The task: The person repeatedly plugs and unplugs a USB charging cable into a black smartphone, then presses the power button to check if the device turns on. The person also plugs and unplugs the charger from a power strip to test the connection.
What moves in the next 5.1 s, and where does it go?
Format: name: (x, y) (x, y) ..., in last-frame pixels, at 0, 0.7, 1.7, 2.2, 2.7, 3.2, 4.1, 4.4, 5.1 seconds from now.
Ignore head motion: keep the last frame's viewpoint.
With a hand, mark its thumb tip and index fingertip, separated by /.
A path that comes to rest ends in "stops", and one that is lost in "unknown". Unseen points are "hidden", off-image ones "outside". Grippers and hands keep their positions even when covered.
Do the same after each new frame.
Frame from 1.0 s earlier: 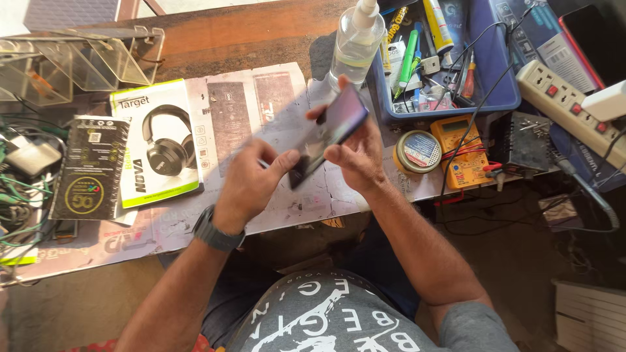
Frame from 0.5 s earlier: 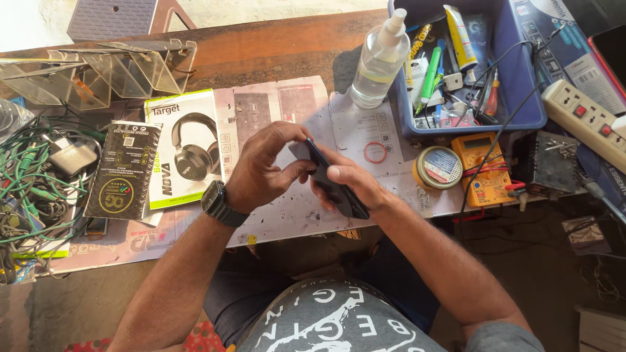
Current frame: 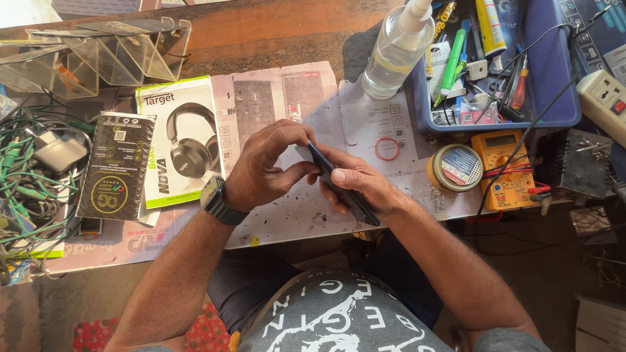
black smartphone: (342, 183) (338, 184) (337, 189) (335, 190) (332, 192) (331, 191) (315, 174) (302, 215) (336, 236)
left hand: (317, 170)/(306, 142) (317, 172)/(297, 144) (313, 172)/(299, 144) (314, 172)/(297, 146) (309, 175)/(291, 151) (308, 177)/(291, 151) (292, 183)/(271, 175) (273, 230)/(255, 234) (301, 250)/(286, 195)
right hand: (340, 172)/(307, 150) (332, 173)/(306, 149) (324, 175)/(304, 150) (324, 176)/(305, 152) (321, 178)/(302, 153) (320, 177)/(301, 155) (349, 185)/(343, 170) (329, 203)/(322, 184) (341, 206)/(311, 206)

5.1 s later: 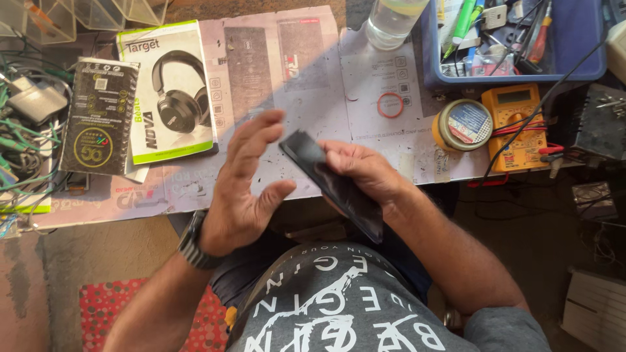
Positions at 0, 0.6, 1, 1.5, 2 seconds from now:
black smartphone: (332, 186) (335, 205) (346, 130) (351, 132) (351, 132)
left hand: (292, 186)/(278, 131) (302, 195)/(297, 169) (281, 134)/(269, 112) (297, 224)/(292, 211) (270, 261)/(270, 242)
right hand: (337, 152)/(307, 154) (316, 179)/(300, 201) (339, 108)/(350, 96) (354, 206)/(353, 204) (286, 312)/(254, 257)

